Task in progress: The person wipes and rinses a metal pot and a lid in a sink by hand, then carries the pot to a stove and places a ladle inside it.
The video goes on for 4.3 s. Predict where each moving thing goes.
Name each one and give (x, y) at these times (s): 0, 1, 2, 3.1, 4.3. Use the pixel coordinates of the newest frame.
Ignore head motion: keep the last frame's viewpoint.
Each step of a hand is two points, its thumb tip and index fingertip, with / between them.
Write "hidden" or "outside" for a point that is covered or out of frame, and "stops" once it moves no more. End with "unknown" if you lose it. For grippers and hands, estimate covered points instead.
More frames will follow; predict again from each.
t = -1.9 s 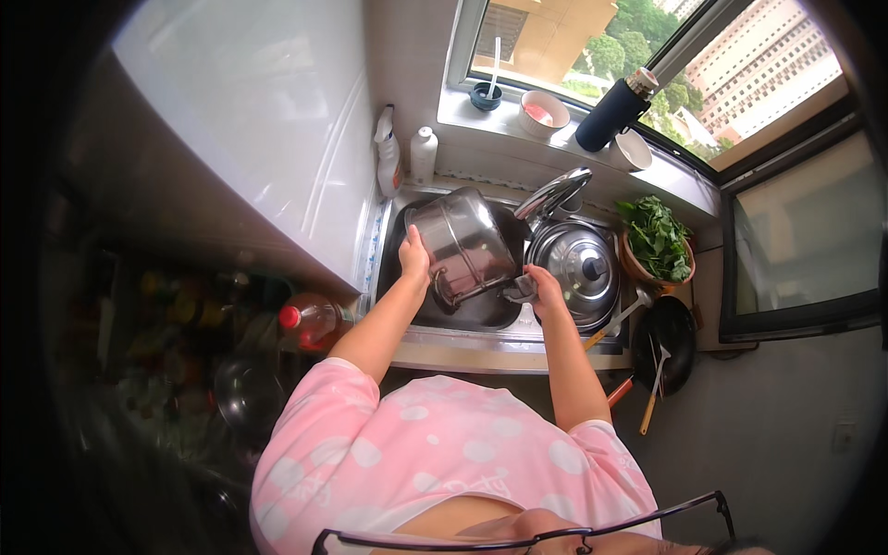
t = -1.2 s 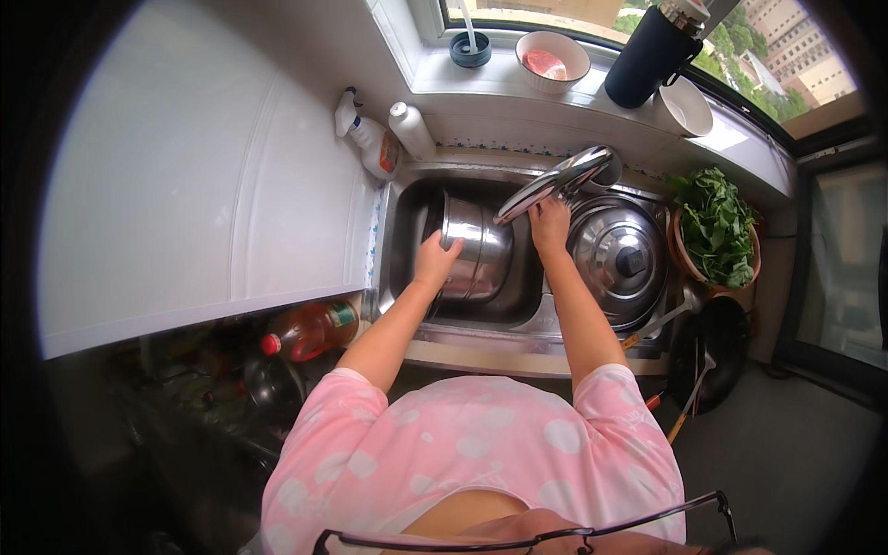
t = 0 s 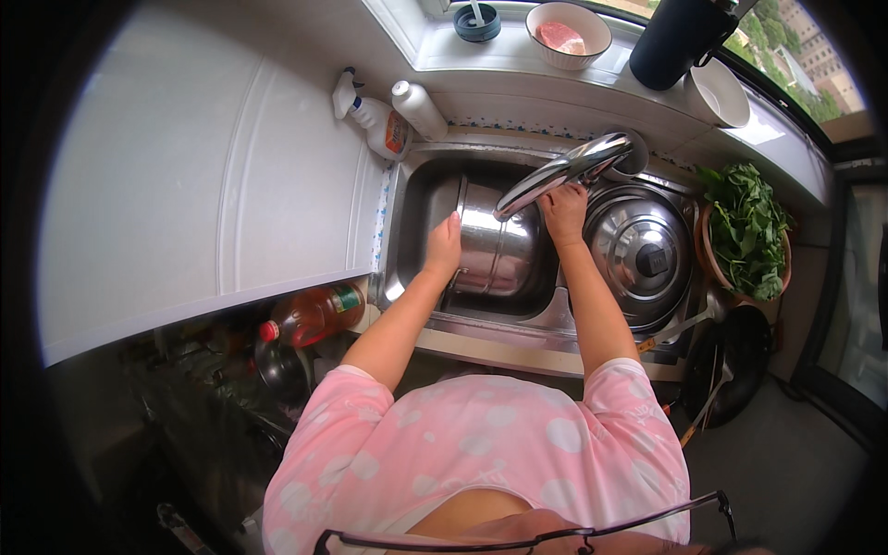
small grey scouring cloth: hidden hidden (486, 229) hidden (497, 187)
right hand: (534, 193)/(546, 193) (534, 191)/(546, 193) (483, 258)/(481, 236) (471, 230)/(465, 213) (498, 191)/(500, 171)

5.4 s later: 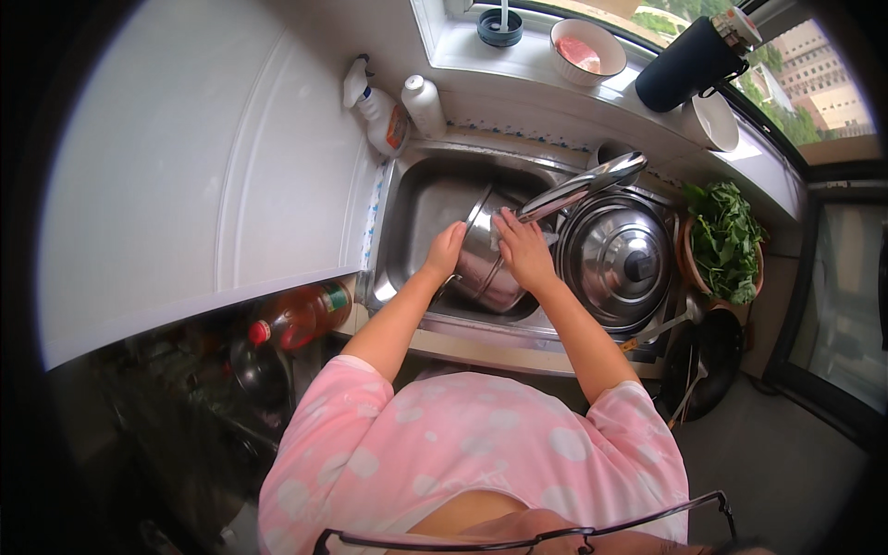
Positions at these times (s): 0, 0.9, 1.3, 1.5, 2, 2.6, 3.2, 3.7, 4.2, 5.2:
small grey scouring cloth: (497, 233) (517, 214) (510, 235) (518, 218) (493, 188) (491, 195) (472, 227) (491, 198) (495, 186) (484, 225)
left hand: (462, 226)/(465, 229) (471, 218)/(478, 223) (454, 226)/(459, 224) (461, 298)/(453, 259) (457, 272)/(452, 237) (456, 272)/(454, 234) (457, 267)/(458, 234) (454, 266)/(454, 231) (452, 265)/(453, 228) (460, 255)/(459, 222)
right hand: (506, 246)/(498, 221) (517, 222)/(526, 203) (503, 247)/(512, 224) (515, 225)/(525, 207) (491, 197)/(492, 182) (489, 207)/(491, 191) (475, 242)/(469, 236) (492, 211)/(493, 200) (499, 204)/(498, 188) (478, 250)/(469, 231)

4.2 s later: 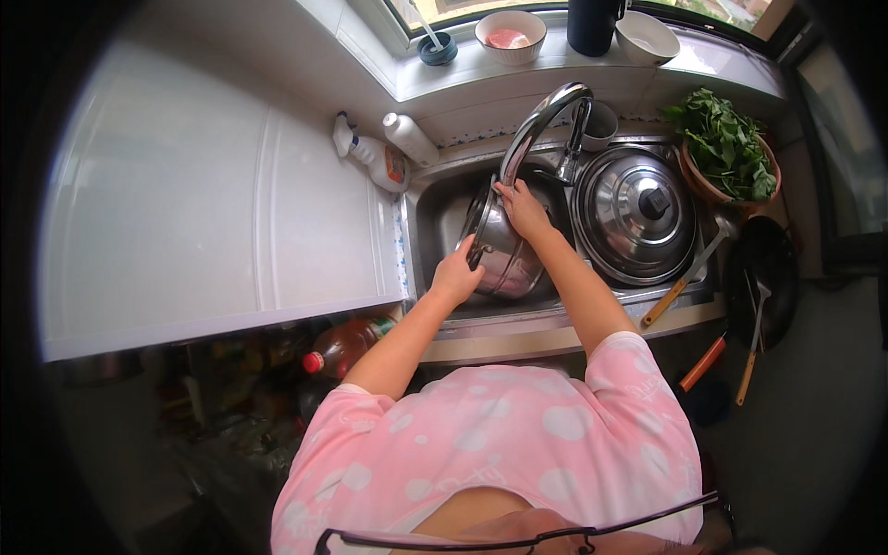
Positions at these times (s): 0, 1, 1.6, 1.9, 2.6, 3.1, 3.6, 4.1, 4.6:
small grey scouring cloth: (495, 187) (497, 224) (498, 221) (500, 225) (500, 229) (486, 188) (532, 217) (481, 202) (524, 216)
left hand: (480, 269)/(471, 236) (485, 257)/(474, 229) (485, 256)/(475, 229) (486, 257)/(476, 227) (478, 266)/(468, 233) (470, 273)/(460, 240) (469, 272)/(459, 240) (462, 281)/(455, 250) (461, 281)/(454, 254)
right hand: (504, 202)/(499, 189) (501, 249)/(485, 234) (500, 249)/(486, 231) (499, 252)/(488, 231) (495, 259)/(489, 234) (488, 198)/(485, 189) (527, 234)/(527, 213) (483, 225)/(482, 196) (529, 228)/(527, 209)

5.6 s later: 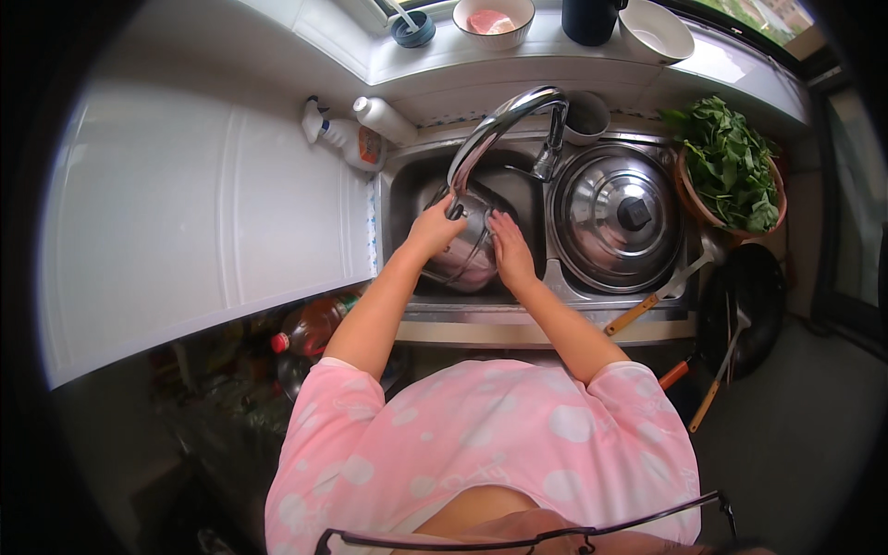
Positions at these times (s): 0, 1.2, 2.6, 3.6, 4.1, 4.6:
stainless steel pot: (468, 239) (469, 238) (478, 231) (472, 225) stops
small grey scouring cloth: (491, 221) (474, 217) hidden (473, 220) hidden hidden
left hand: (465, 222)/(453, 197) (462, 225)/(451, 197) (444, 212)/(447, 204) (432, 206)/(440, 203) stops
right hand: (494, 239)/(490, 222) (475, 243)/(477, 216) (471, 207)/(467, 188) (484, 249)/(473, 224) (456, 253)/(443, 231) (455, 256)/(442, 235)

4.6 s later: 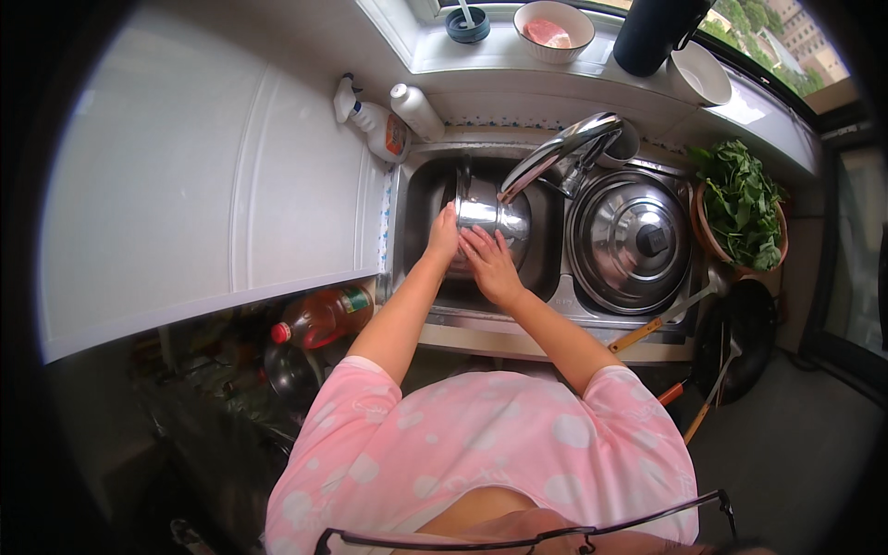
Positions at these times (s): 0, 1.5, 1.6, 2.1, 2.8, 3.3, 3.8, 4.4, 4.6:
stainless steel pot: (493, 225) (492, 229) (488, 227) (485, 227) (475, 226) (513, 244) stops
small grey scouring cloth: hidden (495, 212) (512, 206) (487, 235) (501, 197) (499, 203) (504, 190) (481, 216) (497, 188)
left hand: (448, 204)/(463, 207) (452, 201)/(460, 202) (454, 199)/(460, 200) (447, 189)/(456, 195) (435, 250)/(445, 251) (468, 233)/(474, 242) (454, 233)/(467, 243) stops
right hand: (473, 260)/(463, 237) (500, 238)/(494, 216) (508, 213)/(508, 192) (495, 261)/(483, 239) (503, 219)/(504, 198) (498, 210)/(503, 191) (502, 212)/(500, 192) (485, 233)/(478, 222) (501, 199)/(501, 183)

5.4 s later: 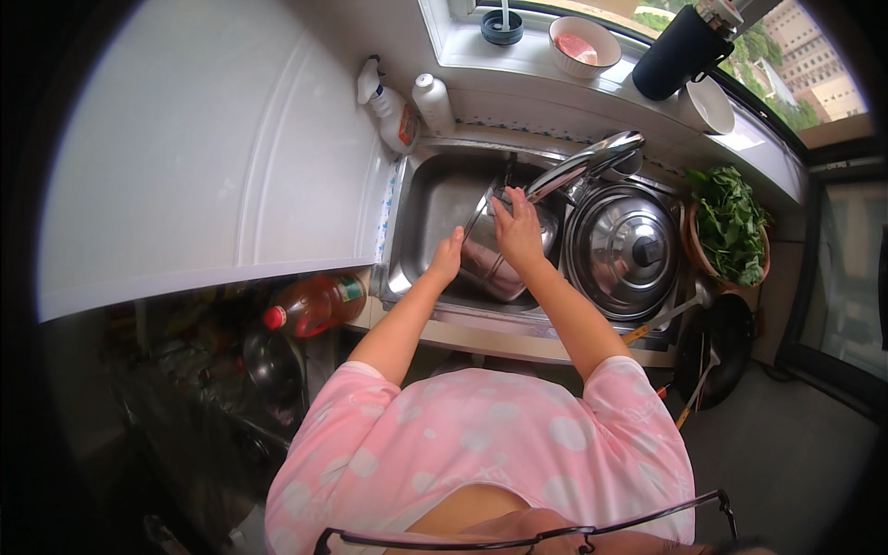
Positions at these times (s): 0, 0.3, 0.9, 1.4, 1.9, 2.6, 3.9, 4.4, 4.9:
small grey scouring cloth: (498, 200) (500, 217) (496, 221) (542, 205) (511, 206) (499, 180) (480, 206) (486, 180) (497, 235)
left hand: (457, 229)/(465, 245) (458, 229)/(467, 245) (458, 230)/(467, 244) (469, 203)/(476, 218) (471, 184)/(481, 203) (470, 222)/(473, 215) (464, 225)/(470, 222) (446, 225)/(452, 232) (470, 221)/(477, 227)
right hand: (501, 221)/(497, 203) (500, 236)/(491, 218) (499, 248)/(494, 223) (544, 216)/(545, 202) (516, 218)/(511, 202) (501, 184)/(504, 173) (492, 219)/(484, 204) (489, 185)/(486, 178) (493, 268)/(484, 242)

